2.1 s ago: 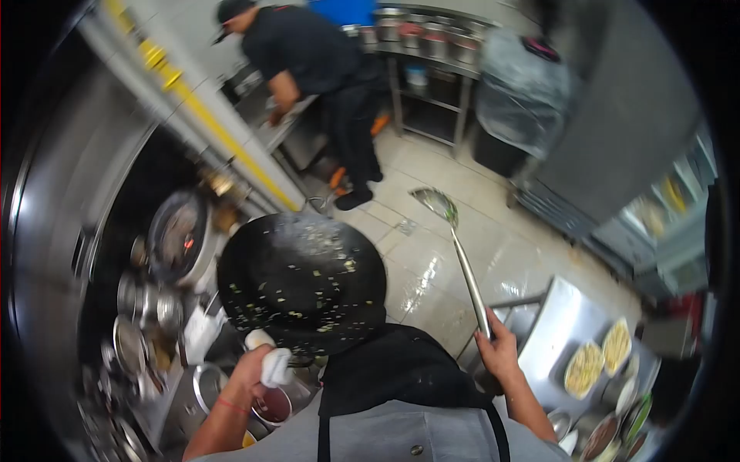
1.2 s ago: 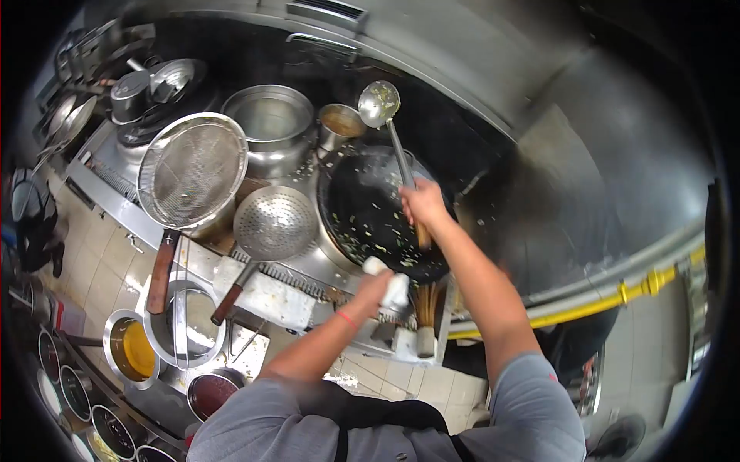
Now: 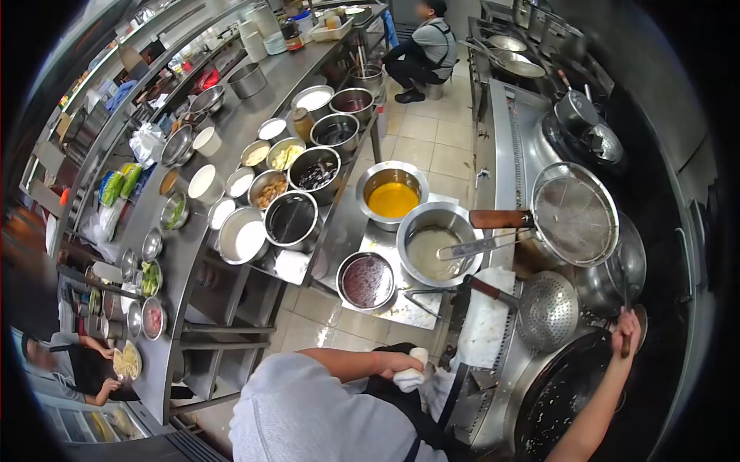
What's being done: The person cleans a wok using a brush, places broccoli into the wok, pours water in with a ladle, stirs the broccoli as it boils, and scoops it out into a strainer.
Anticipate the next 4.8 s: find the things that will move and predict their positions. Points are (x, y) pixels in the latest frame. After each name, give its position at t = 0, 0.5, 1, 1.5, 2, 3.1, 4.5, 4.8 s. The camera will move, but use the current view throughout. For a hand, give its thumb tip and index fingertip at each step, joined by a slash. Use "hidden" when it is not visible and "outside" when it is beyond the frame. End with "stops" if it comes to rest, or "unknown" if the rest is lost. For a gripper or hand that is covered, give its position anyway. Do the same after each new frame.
long steel ladle with wooden grip: (624, 291) (628, 335) (624, 393) (632, 378) (638, 363) (570, 410) (558, 310) (541, 312)
bunched white cloth: (412, 370) (376, 368) (338, 364) (107, 200) (356, 348) (548, 393) (517, 339) (498, 339)
bamboo wok brush: outside outside outside outside outside outside (575, 420) (593, 410)

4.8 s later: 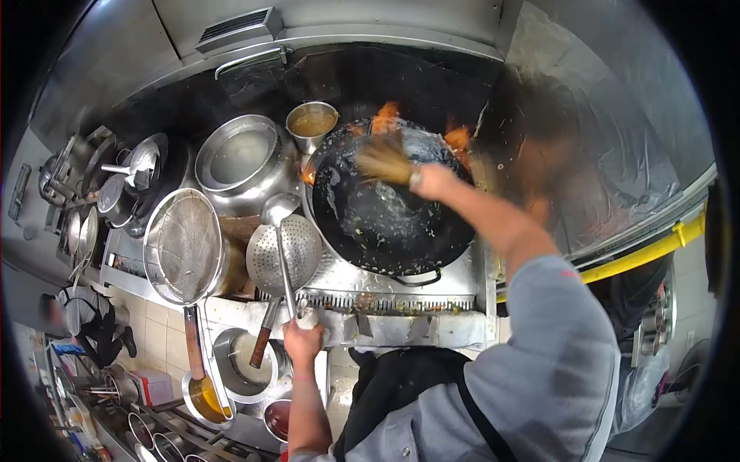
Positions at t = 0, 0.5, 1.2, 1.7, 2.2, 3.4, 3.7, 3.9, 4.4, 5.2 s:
large black wok: (393, 202) (393, 202) (378, 214) (382, 215) (399, 199) (389, 197) stops
long steel ladle with wooden grip: (283, 263) (279, 278) (279, 278) (279, 278) (279, 278) (279, 278) (279, 278) (279, 278) (279, 278) (254, 162)
bunched white cloth: (308, 320) (364, 322) (363, 311) (344, 313) (350, 310) (383, 281) (375, 301) (350, 334) (293, 370) (269, 373)
bamboo wok brush: (391, 167) (371, 234) (501, 182) (484, 198) (488, 219) (457, 129) (399, 210) (460, 133) (475, 279) (452, 301)
left hand: (317, 328)/(301, 323) (350, 313)/(368, 309) (367, 304)/(369, 302) (350, 311)/(346, 310) (360, 320)/(349, 306) (386, 266)/(393, 267) (374, 278)/(381, 285) (342, 320)/(348, 320) (284, 365)/(288, 358) (276, 381)/(273, 368)
right hand: (421, 192)/(416, 181) (395, 248)/(395, 244) (518, 209)/(520, 197) (489, 215)/(489, 205) (493, 241)/(494, 234) (456, 167)/(458, 159) (427, 216)/(425, 201) (474, 168)/(477, 151) (460, 324)/(464, 297) (265, 197)/(268, 181)

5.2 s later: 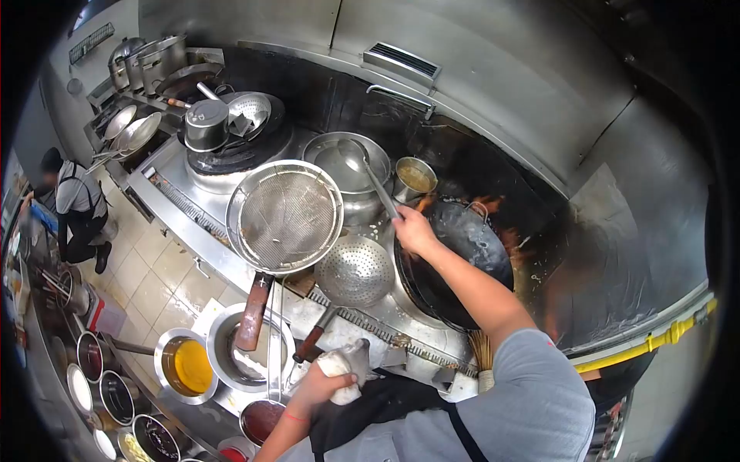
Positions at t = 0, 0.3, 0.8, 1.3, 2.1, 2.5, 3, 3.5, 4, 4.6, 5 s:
long steel ladle with wooden grip: (377, 185) (363, 193) (468, 230) (487, 245) (394, 195) (481, 250) (496, 255) (374, 183) (443, 214) (518, 289) (448, 249)
bunched white cloth: (346, 371) (334, 378) (351, 370) (345, 376) (336, 379) (363, 378) (345, 398) (321, 401) (355, 375) (345, 332) (352, 338)
left hand: (354, 380)/(350, 367) (345, 382)/(341, 370) (384, 381)/(382, 367) (371, 385)/(368, 369) (346, 410)/(340, 400) (382, 413)/(375, 403) (357, 415)/(352, 407) (341, 403)/(335, 392) (386, 378)/(380, 369) (375, 345)/(355, 338) (360, 369)/(339, 352)
right hand: (396, 222)/(399, 211) (372, 206)/(373, 211) (510, 265)/(492, 264) (496, 303)/(494, 288) (426, 205)/(410, 214) (531, 283)/(539, 293) (506, 298)/(503, 284) (385, 216)/(389, 221) (472, 233)/(461, 236) (530, 342)/(528, 327) (478, 320)/(473, 293)

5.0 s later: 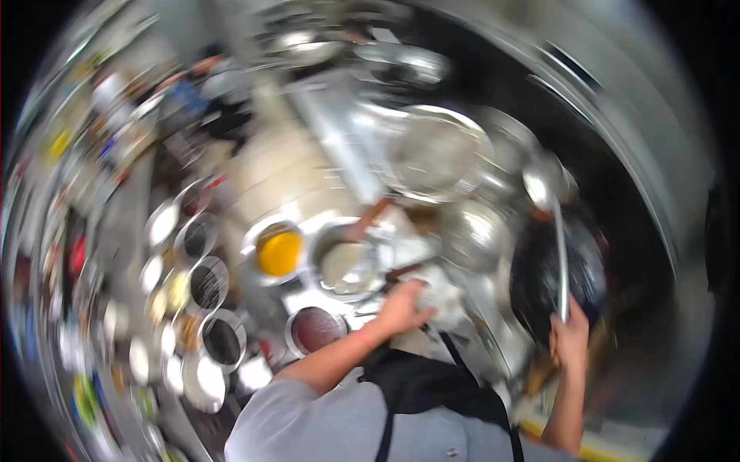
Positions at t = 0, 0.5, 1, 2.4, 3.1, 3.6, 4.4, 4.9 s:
long steel ladle with wooden grip: (560, 240) (451, 245) hidden hidden hidden (441, 261) (441, 261) hidden
round steel bowl: outside outside outside (177, 446) (563, 270) (421, 393) outside (146, 447)
green broccoli florets: outside outside outside (177, 443) (568, 305) (577, 307) hidden hidden
left hand: (431, 312)/(423, 288) (329, 413)/(313, 401) outside/(287, 461) (195, 456)/(195, 451) (546, 261)/(537, 258) (387, 373)/(381, 372) outside (155, 447)/(159, 443)
right hand: (554, 324)/(563, 297) (430, 292)/(447, 264) unknown

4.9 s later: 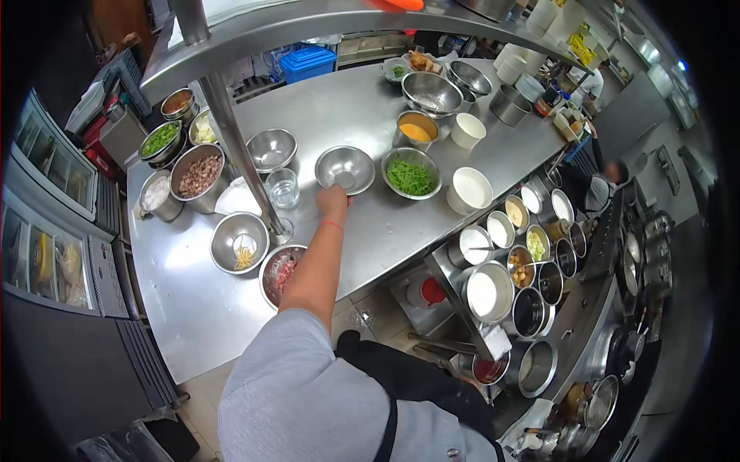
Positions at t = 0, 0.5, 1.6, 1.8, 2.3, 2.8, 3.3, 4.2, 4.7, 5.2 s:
round steel bowl: (345, 170) (269, 148) stops
clear glass mug: (282, 188) (282, 188) (404, 236) (502, 292) (588, 406) (604, 395) (628, 396) (575, 379) (358, 201) (352, 192)
left hand: (338, 181)/(342, 187) (314, 158)/(311, 158) (435, 259)/(398, 218) (544, 336)/(530, 252) (587, 429)/(657, 382) (627, 419)/(619, 372) (649, 418)/(678, 359) (601, 406)/(659, 314) (381, 216)/(350, 198) (297, 276)/(255, 268)
right hand: (453, 389)/(455, 389) (447, 370)/(449, 369) (459, 348)/(459, 347) (451, 345)/(451, 343) (445, 343)/(445, 341) (442, 340)/(444, 337) (441, 341)/(444, 337) (442, 341)/(443, 338) (462, 352)/(465, 353) (445, 330)/(445, 325)

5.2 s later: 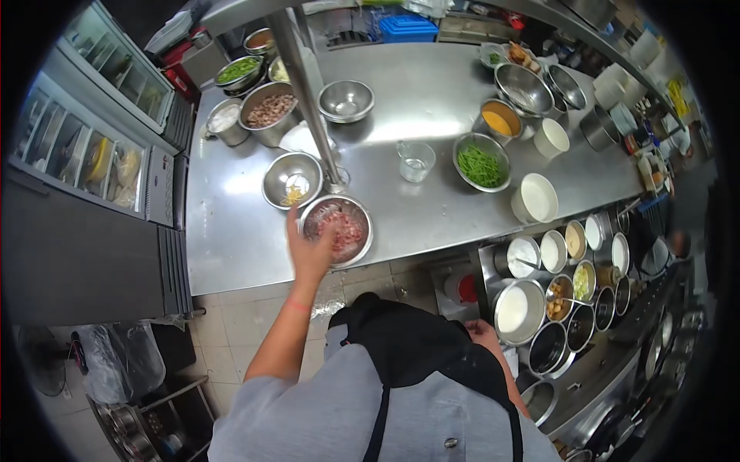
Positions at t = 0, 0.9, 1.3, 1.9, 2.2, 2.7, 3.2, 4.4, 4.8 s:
left hand: (334, 227)/(296, 208) (246, 175)/(244, 166) (166, 241)/(159, 253) (253, 229)/(238, 208) (137, 276)/(126, 288) (370, 140)/(373, 123) (508, 141)/(511, 132) (305, 26)/(316, 31) (309, 32)/(315, 40)
right hand: (463, 332)/(465, 328) (422, 221)/(419, 235) (422, 221)/(420, 234) (424, 225)/(421, 236) (423, 299)/(423, 301) (368, 455)/(363, 456) (381, 437)/(380, 436) (361, 449)/(355, 452) (374, 438)/(374, 438)

